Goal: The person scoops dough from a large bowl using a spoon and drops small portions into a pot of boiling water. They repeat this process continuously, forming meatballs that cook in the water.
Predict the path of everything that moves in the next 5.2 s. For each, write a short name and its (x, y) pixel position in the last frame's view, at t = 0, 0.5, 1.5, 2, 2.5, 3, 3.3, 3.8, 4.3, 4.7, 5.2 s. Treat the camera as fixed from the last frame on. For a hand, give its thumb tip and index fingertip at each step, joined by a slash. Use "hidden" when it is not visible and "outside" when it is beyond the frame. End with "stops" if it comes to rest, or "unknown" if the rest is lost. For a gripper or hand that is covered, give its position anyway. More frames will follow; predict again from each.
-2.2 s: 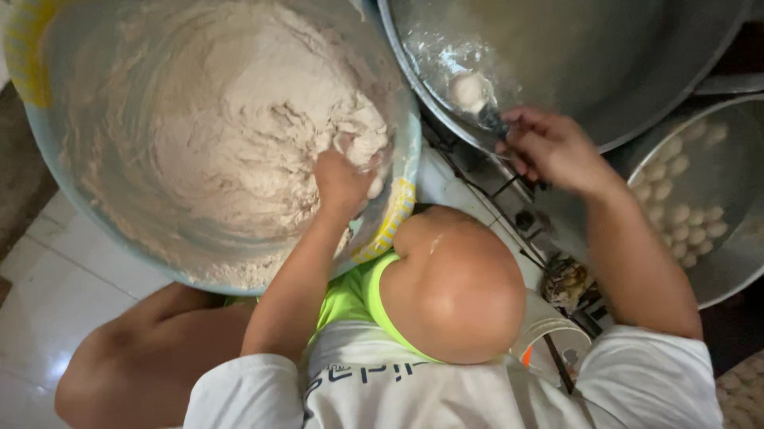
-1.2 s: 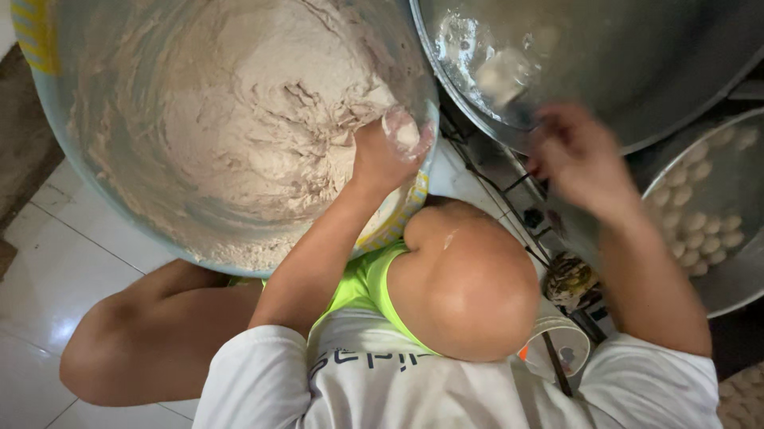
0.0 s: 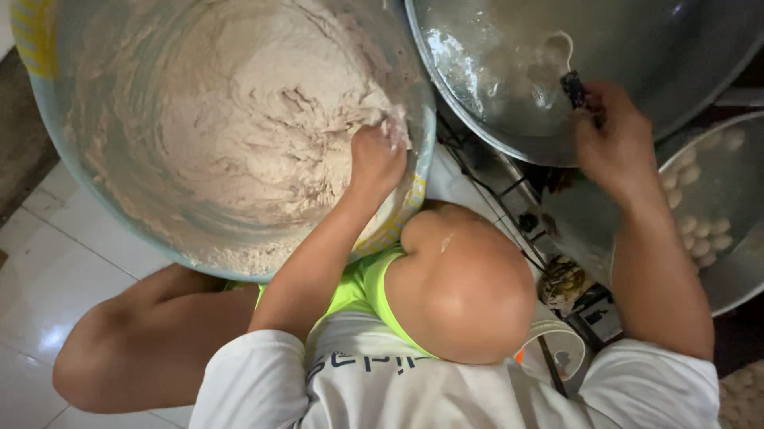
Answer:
white scoop spoon with black handle: (572, 81) (445, 153) (515, 31) (581, 67) (451, 133) (434, 138) (475, 61) (502, 46) (436, 142) (448, 136) (546, 55)
mass of pale meatball dough: (275, 113) (275, 115) (286, 101) (285, 103) (271, 111) (270, 111) (275, 102) (266, 113) (267, 115) (271, 117) (269, 103)
left hand: (404, 126)/(396, 132) (425, 142)/(415, 127) (356, 114)/(318, 118) (315, 63)/(279, 59) (409, 126)/(396, 120) (411, 129)/(401, 118) (400, 126)/(376, 109) (406, 112)/(395, 117) (419, 131)/(409, 119) (404, 141)/(377, 122) (416, 132)/(396, 121)
right hand: (577, 115)/(579, 88) (473, 179)/(460, 148) (520, 71)/(530, 36) (580, 112)/(591, 81) (476, 154)/(470, 130) (457, 158)/(441, 134) (492, 90)/(479, 60) (516, 81)/(514, 59) (462, 163)/(451, 140) (475, 152)/(459, 142) (554, 85)/(559, 60)

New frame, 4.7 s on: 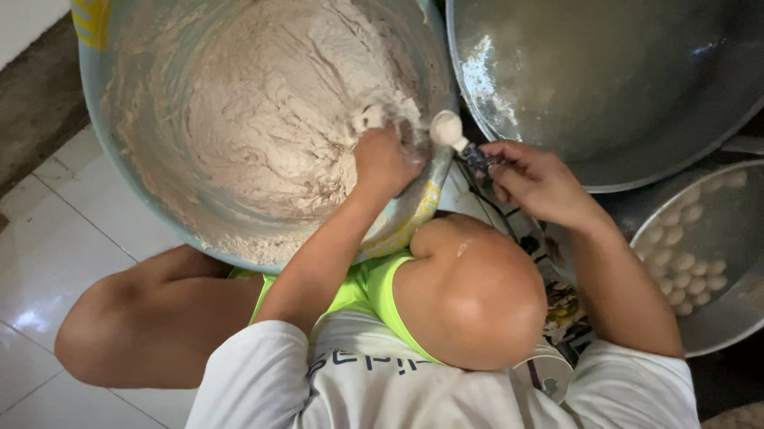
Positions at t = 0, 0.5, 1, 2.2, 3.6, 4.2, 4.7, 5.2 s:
white scoop spoon with black handle: (469, 151) (568, 86) (511, 136) (541, 56) (412, 46) (472, 152) (393, 131) (431, 99)
mass of pale meatball dough: (296, 113) (299, 99) (296, 113) (316, 101) (312, 106) (324, 98) (314, 103) (313, 101)
left hand: (422, 152)/(398, 131) (437, 144)/(419, 131) (440, 136)/(429, 139) (368, 159)/(355, 158) (216, 109)/(187, 88) (339, 27)/(329, 28) (254, 72)/(246, 73) (376, 141)/(362, 137)
right hand: (493, 169)/(478, 158) (573, 115)/(580, 92) (534, 165)/(526, 141) (548, 83)/(552, 56) (403, 75)/(397, 49) (476, 171)/(488, 161) (396, 171)/(381, 139) (449, 116)/(438, 95)

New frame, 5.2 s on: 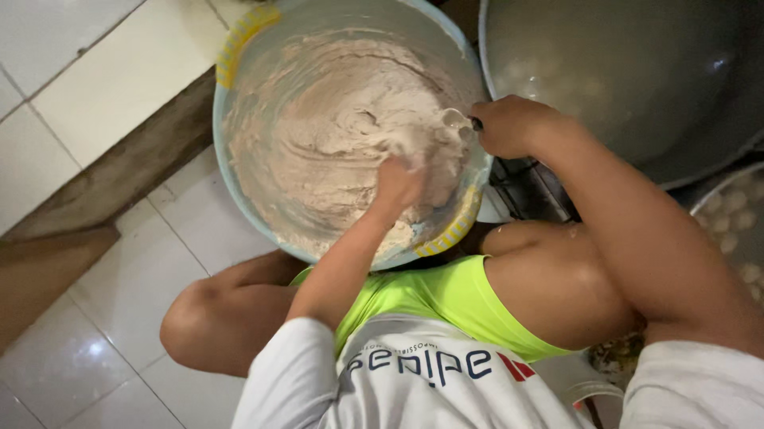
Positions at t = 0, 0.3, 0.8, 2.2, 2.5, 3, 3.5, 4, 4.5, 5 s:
white scoop spoon with black handle: (470, 123) (477, 118) (496, 123) (515, 110) (499, 109) (524, 117) (524, 124) (514, 122) (512, 125) (507, 130)
left hand: (422, 168)/(410, 167) (391, 112)/(366, 110) (368, 163)/(356, 167) (356, 169)/(353, 170) (408, 172)/(400, 168) (399, 209)/(391, 209) (409, 132)/(390, 115) (343, 194)/(334, 196) (414, 186)/(409, 188) (399, 189)/(394, 186)
right hand: (487, 135)/(476, 120) (489, 134)/(482, 114) (517, 137)/(500, 128) (529, 124)/(533, 117) (516, 125)/(516, 111) (541, 130)/(544, 119) (540, 139)/(548, 131) (538, 136)/(543, 129) (535, 142)/(532, 125) (527, 147)/(524, 130)

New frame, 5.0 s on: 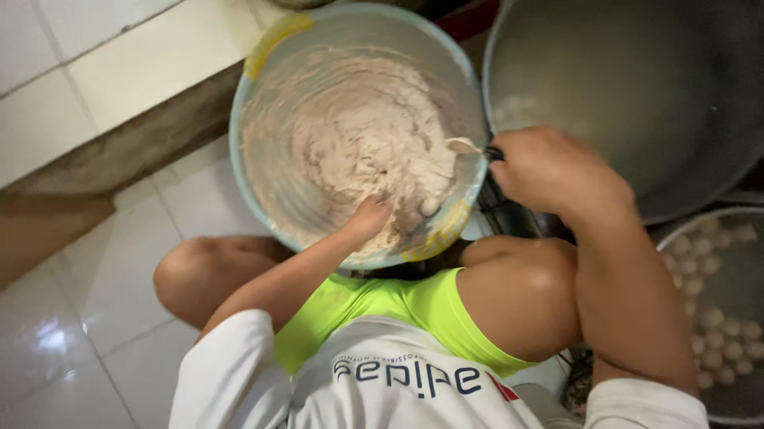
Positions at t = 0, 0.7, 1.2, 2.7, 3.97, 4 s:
white scoop spoon with black handle: (485, 151) (608, 130) (603, 171) (555, 189) (500, 200) (504, 200)
left hand: (389, 204)/(386, 202) (375, 213)/(374, 218) (457, 193)/(446, 191) (461, 194)/(446, 185) (448, 175)/(421, 161) (441, 169)/(412, 160)
right hand: (500, 168)/(500, 155) (601, 151)/(615, 137) (610, 198)/(614, 183) (569, 203)/(557, 199) (516, 215)/(504, 201) (520, 215)/(508, 200)

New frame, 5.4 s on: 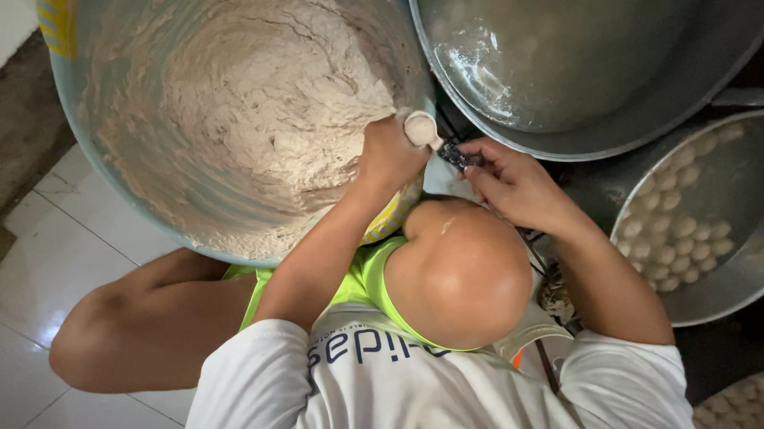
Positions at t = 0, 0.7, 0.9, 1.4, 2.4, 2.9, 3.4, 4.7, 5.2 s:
white scoop spoon with black handle: (444, 148) (542, 99) (565, 85) (443, 150) (562, 28) (440, 145) (474, 98) (454, 149) (577, 87)
left hand: (427, 136)/(416, 122) (409, 135)/(402, 136) (415, 129)/(406, 128) (423, 136)/(412, 127) (416, 130)/(407, 132) (418, 134)/(408, 124) (392, 161)/(363, 158) (422, 136)/(408, 128) (409, 129)/(403, 129)
right hand: (469, 169)/(458, 153) (560, 124)/(563, 100) (575, 116)/(578, 99) (470, 171)/(462, 155) (562, 59)/(572, 38) (467, 167)/(456, 147) (498, 112)/(485, 103) (479, 163)/(463, 151) (584, 111)/(589, 93)

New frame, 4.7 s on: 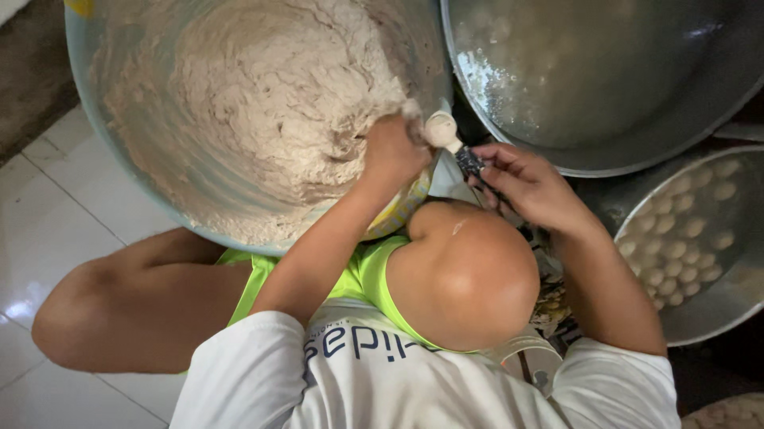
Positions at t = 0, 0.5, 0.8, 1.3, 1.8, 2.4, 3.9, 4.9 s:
white scoop spoon with black handle: (463, 154) (587, 106) (486, 143) (456, 150) (557, 54) (485, 129) (460, 151) (611, 130)
mass of pale meatball dough: (289, 93) (295, 91) (295, 100) (288, 97) (298, 77) (290, 93) (293, 96) (294, 105)
left hand: (432, 138)/(418, 129) (419, 130)/(413, 129) (434, 134)/(421, 132) (412, 129)/(384, 113) (406, 127)/(393, 120) (438, 124)/(424, 110) (437, 136)/(428, 129) outside/(359, 4)
right hand: (487, 170)/(472, 156) (591, 130)/(598, 113) (507, 166)/(500, 143) (479, 161)/(461, 151) (553, 84)/(564, 62) (507, 153)/(501, 129) (474, 174)/(471, 147) (613, 157)/(627, 133)

